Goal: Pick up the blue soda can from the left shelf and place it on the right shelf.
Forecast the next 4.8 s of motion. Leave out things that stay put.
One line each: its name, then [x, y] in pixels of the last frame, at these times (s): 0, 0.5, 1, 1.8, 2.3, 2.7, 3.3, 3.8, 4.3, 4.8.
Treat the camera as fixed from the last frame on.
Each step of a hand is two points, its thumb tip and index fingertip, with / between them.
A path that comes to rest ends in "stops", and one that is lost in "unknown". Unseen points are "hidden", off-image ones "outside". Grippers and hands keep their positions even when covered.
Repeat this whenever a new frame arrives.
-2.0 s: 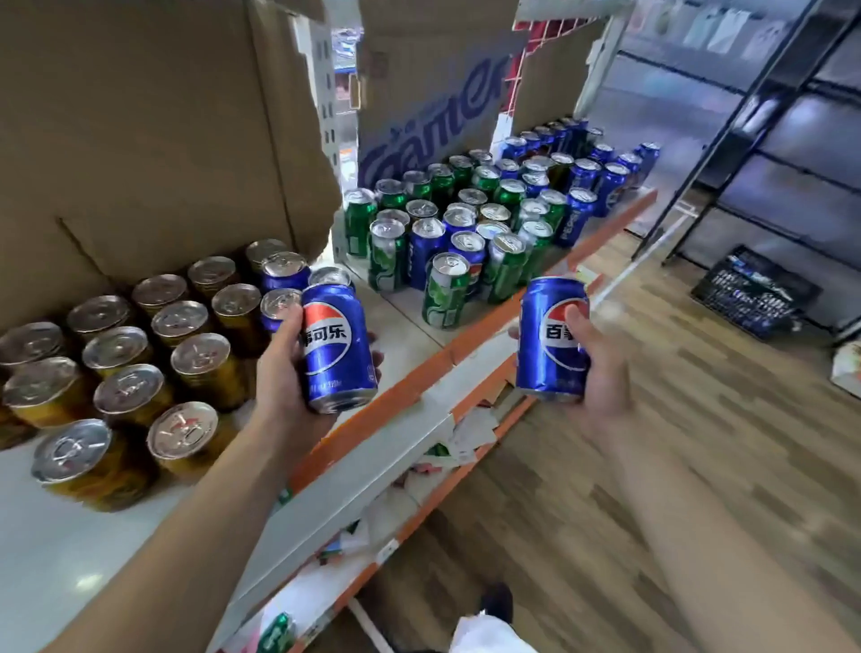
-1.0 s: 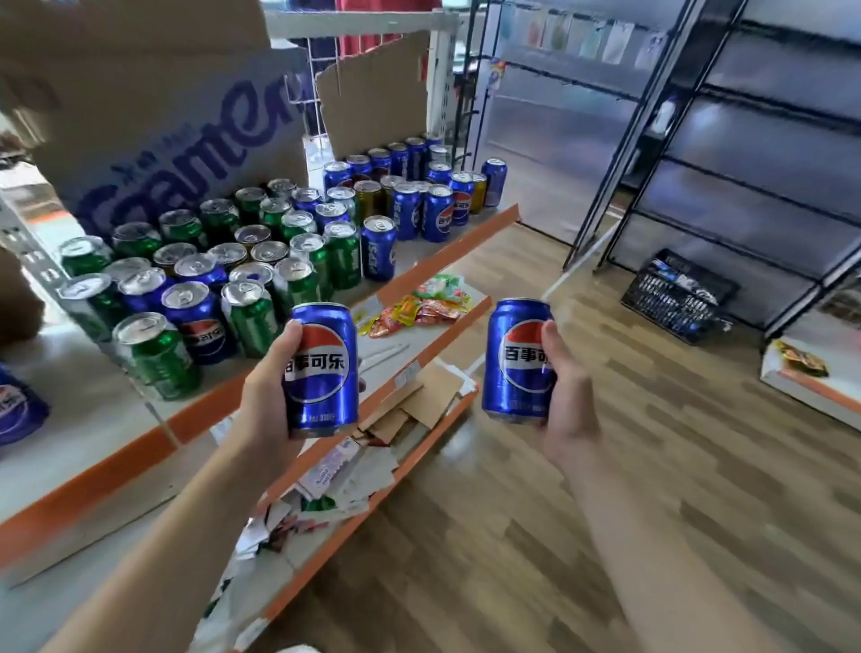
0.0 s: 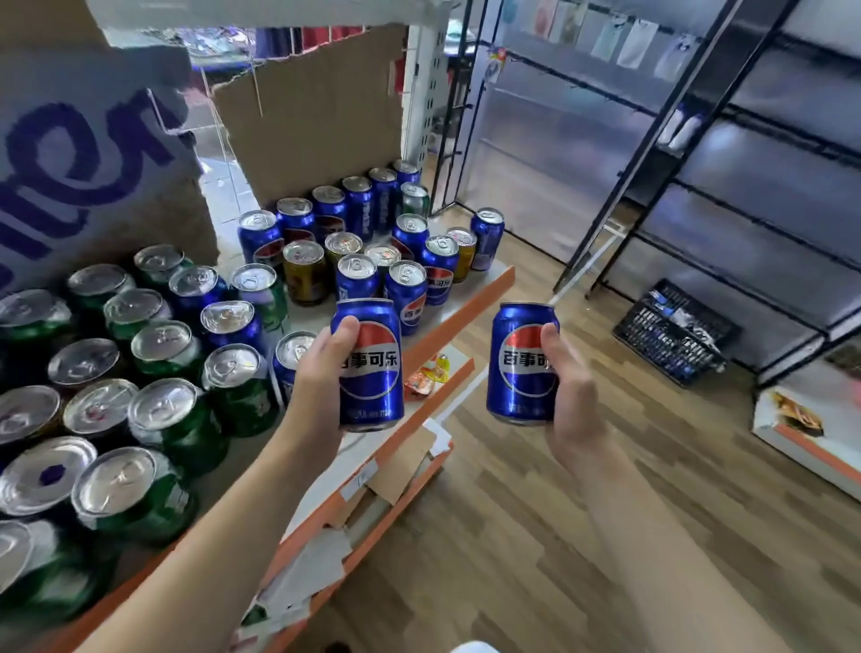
blue Pepsi can: [367, 364] [372, 209] [391, 171] [369, 208] [370, 220] stops
blue Pepsi can: [523, 362] [504, 195] [471, 160] [449, 209] [449, 210] [451, 217] stops
gold Red Bull can: [459, 253] [459, 253] [459, 253] [459, 253] [459, 253] [459, 253] [460, 252] [466, 233] [376, 152] [331, 209]
green Snow can: [414, 202] [414, 202] [414, 202] [414, 202] [414, 202] [414, 202] [415, 205] [453, 118] [475, 120] [447, 167]
left hand: [357, 318]/[375, 330] [370, 168]/[365, 191] [406, 154]/[374, 137] [387, 209]/[353, 186] [387, 219]/[353, 201] [461, 205]/[435, 197] [469, 255]/[448, 231] [477, 248]/[460, 225] [367, 109]/[377, 130] [317, 161]/[317, 179]
right hand: [545, 328]/[514, 326] [513, 160]/[491, 173] [465, 151]/[462, 137] [453, 214]/[448, 191] [457, 210]/[442, 197] [436, 183]/[423, 167] [421, 216]/[407, 188] [466, 108]/[438, 83] [486, 83]/[455, 97] [452, 124]/[420, 144]

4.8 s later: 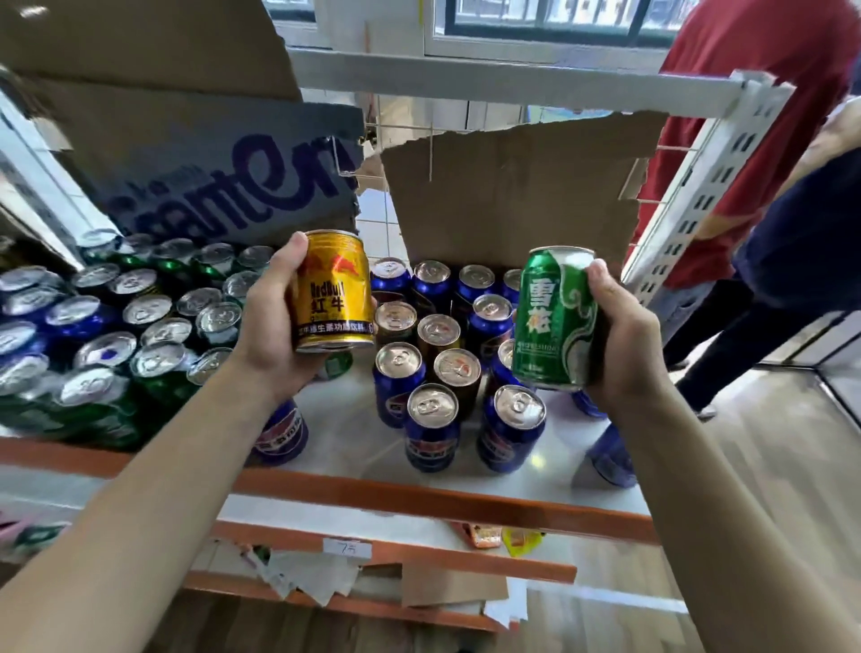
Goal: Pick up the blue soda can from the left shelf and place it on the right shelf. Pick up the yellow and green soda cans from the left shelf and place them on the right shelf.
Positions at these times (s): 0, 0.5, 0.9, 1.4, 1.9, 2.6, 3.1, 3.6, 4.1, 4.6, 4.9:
gold Red Bull can: [332, 291] [63, 349] outside outside outside outside outside outside outside outside outside
green Snow can: [554, 318] [289, 341] outside outside [37, 351] [108, 420] [139, 420] [147, 415] [153, 414] [150, 418] [165, 419]
left hand: [306, 237]/[354, 256] [12, 288]/[96, 298] outside outside outside outside outside outside outside outside outside
right hand: [589, 264]/[539, 270] [319, 276]/[314, 285] [47, 336]/[50, 340] outside/[7, 317] [40, 346]/[88, 288] [89, 439]/[157, 377] [147, 435]/[160, 372] [142, 431]/[175, 384] [149, 427]/[173, 378] [157, 441]/[162, 375] [168, 437]/[189, 377]

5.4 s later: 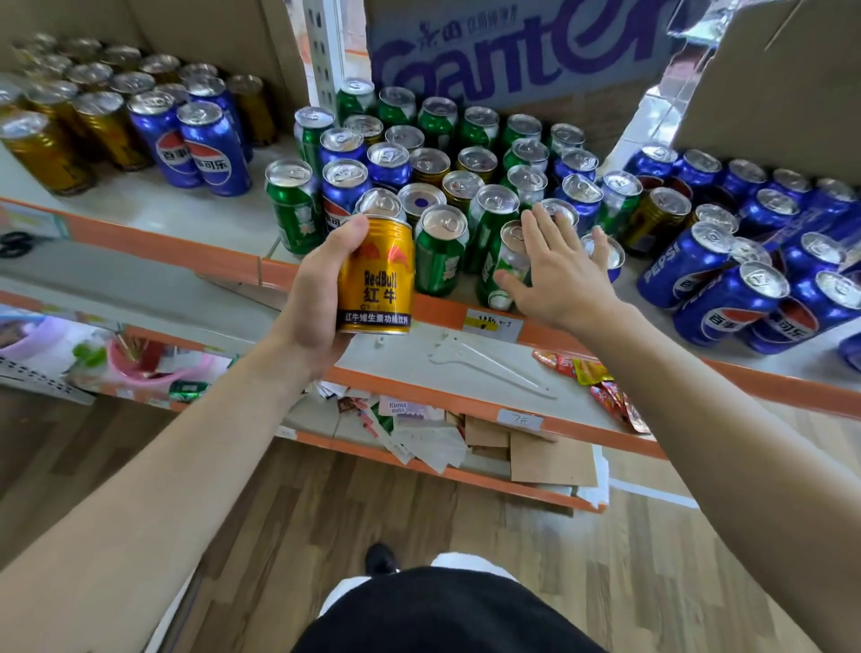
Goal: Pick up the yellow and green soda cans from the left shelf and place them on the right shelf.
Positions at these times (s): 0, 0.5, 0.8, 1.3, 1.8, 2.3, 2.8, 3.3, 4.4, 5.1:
gold Red Bull can: [374, 275] [373, 294] [235, 269] outside outside outside outside outside outside outside
blue Pepsi can: [167, 139] [167, 139] [167, 139] [167, 139] [167, 139] [167, 139] [167, 139] [167, 139] [143, 123] [57, 36]
blue Pepsi can: [214, 148] [214, 148] [214, 148] [214, 148] [214, 148] [214, 148] [214, 148] [214, 148] [206, 146] [102, 74]
left hand: [366, 220]/[399, 239] [373, 232]/[372, 241] [243, 213]/[260, 215] outside outside outside outside [6, 78]/[6, 58] [129, 122]/[150, 105] [16, 5]/outside
right hand: [498, 267]/[529, 206] [460, 281]/[473, 202] [350, 246]/[358, 170] [67, 184]/[85, 114] outside outside [24, 66]/[47, 30] [46, 84]/[78, 52] [179, 141]/[222, 114] [60, 36]/[101, 40]

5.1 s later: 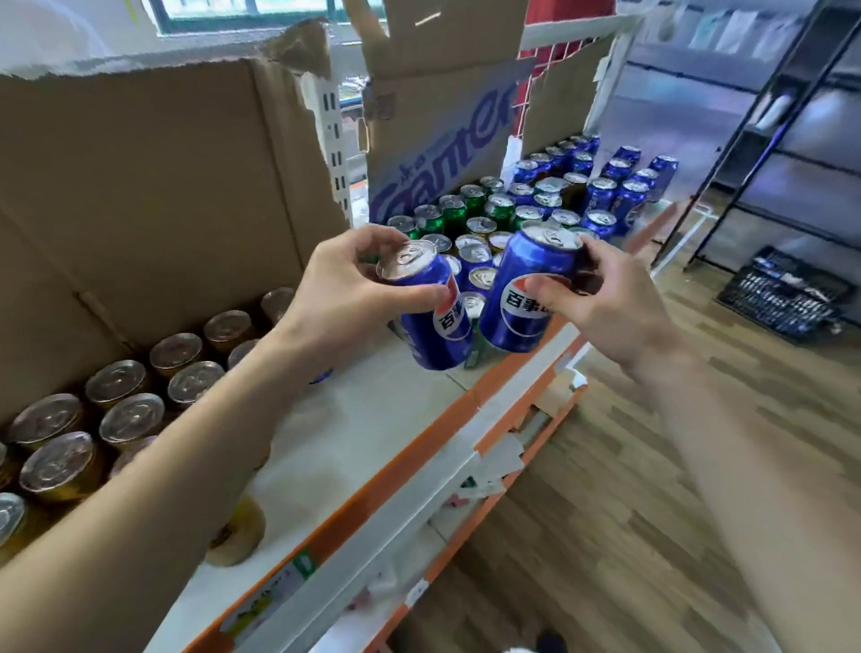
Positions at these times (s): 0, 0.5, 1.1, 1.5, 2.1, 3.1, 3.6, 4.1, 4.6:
blue Pepsi can: [426, 306] [718, 270] [831, 242] [758, 179] [686, 123] [617, 130] [602, 153] [599, 159] [594, 162]
blue Pepsi can: [530, 287] [813, 281] outside [824, 200] [730, 138] [625, 121] [612, 148] [608, 156] [607, 156]
left hand: [446, 292]/[412, 244] [736, 253]/[716, 230] outside/[822, 197] [783, 169]/[751, 147] [701, 117]/[677, 102] [623, 131]/[608, 113] [614, 154]/[589, 142] [612, 157]/[584, 147] [604, 162]/[578, 146]
right hand: [520, 278]/[537, 260] [817, 266]/[828, 243] outside [820, 192]/[831, 178] [728, 132]/[738, 115] [628, 121]/[620, 103] [616, 149]/[606, 131] [611, 155]/[602, 143] [610, 153]/[603, 148]

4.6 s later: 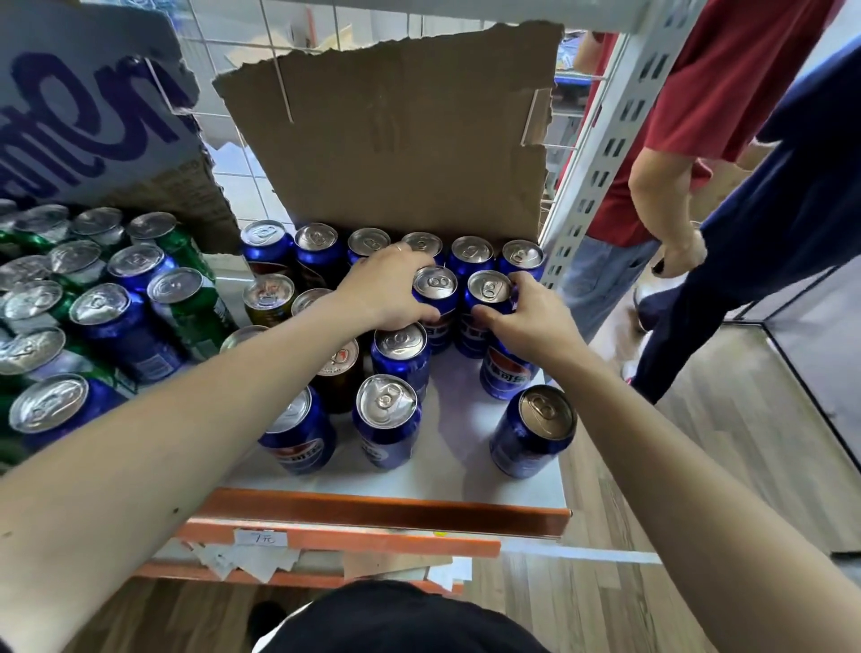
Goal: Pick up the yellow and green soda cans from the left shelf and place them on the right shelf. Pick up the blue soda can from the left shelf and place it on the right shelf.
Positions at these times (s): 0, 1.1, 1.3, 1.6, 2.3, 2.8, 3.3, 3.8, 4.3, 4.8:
blue Pepsi can: [484, 311] [458, 298] stops
blue Pepsi can: [125, 331] [125, 331] [125, 331] [125, 331] [125, 331] [125, 331] [125, 331] [125, 331] [95, 309] [16, 248]
blue Pepsi can: [140, 268] [140, 268] [140, 268] [140, 268] [140, 268] [140, 268] [140, 268] [140, 268] [140, 268] [120, 267]
left hand: [440, 316]/[431, 258] [175, 286]/[153, 267] [77, 292]/[62, 273] [17, 295]/[7, 270] [1, 309]/[14, 286] [29, 318]/[35, 280] [36, 321]/[30, 268] [35, 321]/[31, 271] [13, 314]/[33, 257] [0, 294]/outside
right hand: [472, 307]/[501, 292] [230, 282]/[253, 224] [173, 297]/[195, 238] [95, 297]/[124, 234] [93, 330]/[100, 265] [121, 338]/[111, 254] [111, 333]/[104, 268] [97, 340]/[139, 292] [68, 330]/[113, 295] [4, 186]/[54, 154]

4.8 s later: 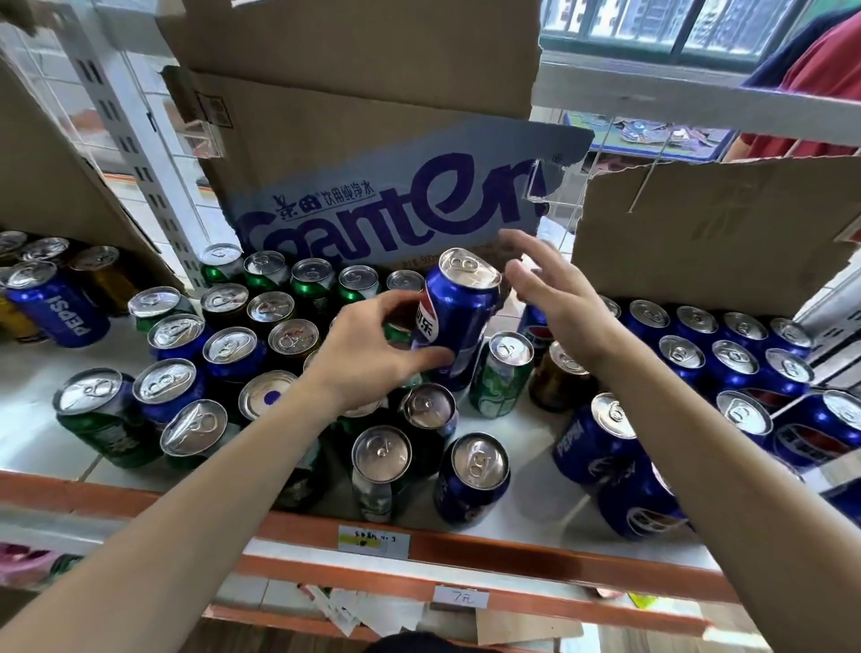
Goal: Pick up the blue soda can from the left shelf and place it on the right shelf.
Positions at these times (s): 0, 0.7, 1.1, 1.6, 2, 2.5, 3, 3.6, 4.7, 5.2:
blue Pepsi can: [453, 318] [373, 303] [501, 312] [749, 344] [848, 385] [848, 415] outside [840, 462] [797, 475] [797, 475]
blue Pepsi can: [461, 330] [464, 331] [594, 324] outside outside [812, 447] hidden hidden [780, 412] [780, 412]
left hand: [451, 359]/[434, 306] [370, 307]/[372, 288] [507, 266]/[502, 271] [815, 317]/[769, 294] outside outside outside outside [747, 554]/[756, 466] [754, 517]/[754, 440]
right hand: [500, 271]/[490, 239] [448, 334]/[480, 284] [594, 319]/[613, 267] outside outside [824, 468]/[810, 399] [834, 421]/[795, 362] outside/[851, 404] outside [840, 519]/outside

